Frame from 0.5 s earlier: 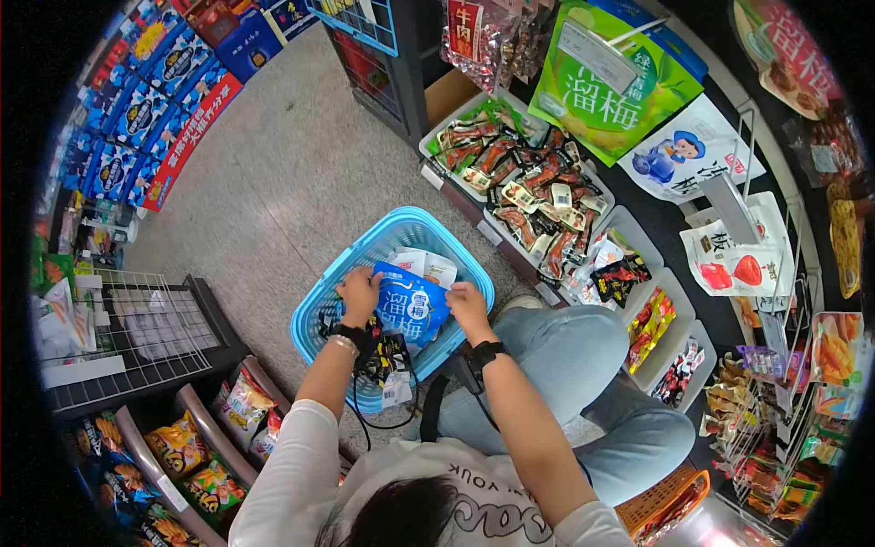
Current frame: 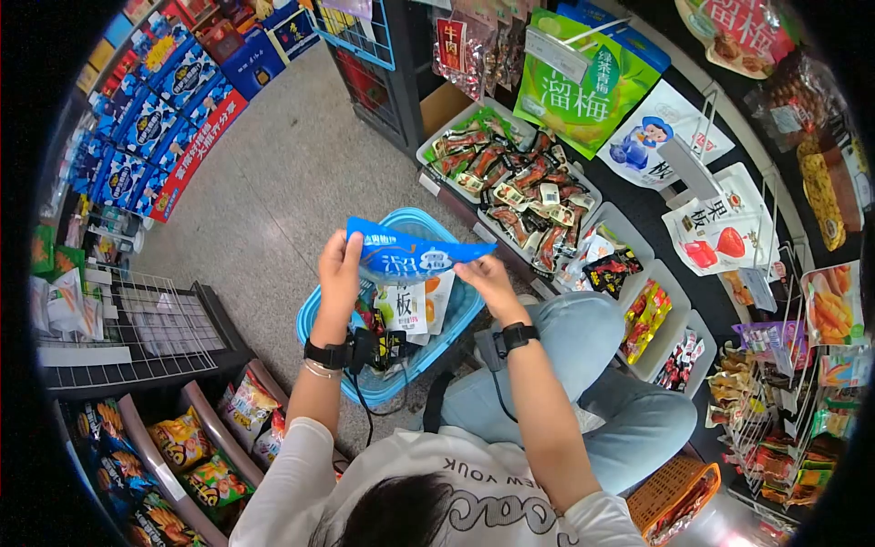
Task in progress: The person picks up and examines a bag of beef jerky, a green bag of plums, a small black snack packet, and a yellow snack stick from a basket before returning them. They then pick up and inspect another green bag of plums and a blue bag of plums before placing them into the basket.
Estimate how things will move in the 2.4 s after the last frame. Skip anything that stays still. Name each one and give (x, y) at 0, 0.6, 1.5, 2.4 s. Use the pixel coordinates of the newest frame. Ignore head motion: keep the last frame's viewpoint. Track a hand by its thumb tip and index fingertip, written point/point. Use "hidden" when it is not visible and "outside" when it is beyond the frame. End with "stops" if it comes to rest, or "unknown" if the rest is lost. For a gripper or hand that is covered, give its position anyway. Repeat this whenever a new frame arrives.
blue bag of plums: (414, 256) (451, 260) (473, 236) (432, 208)
left hand: (357, 234)/(361, 249) (393, 232)/(396, 218) (414, 253)/(422, 248) (403, 241)/(416, 234)
right hand: (455, 268)/(453, 254) (480, 292)/(483, 276) (481, 304)/(481, 272) (495, 258)/(521, 222)

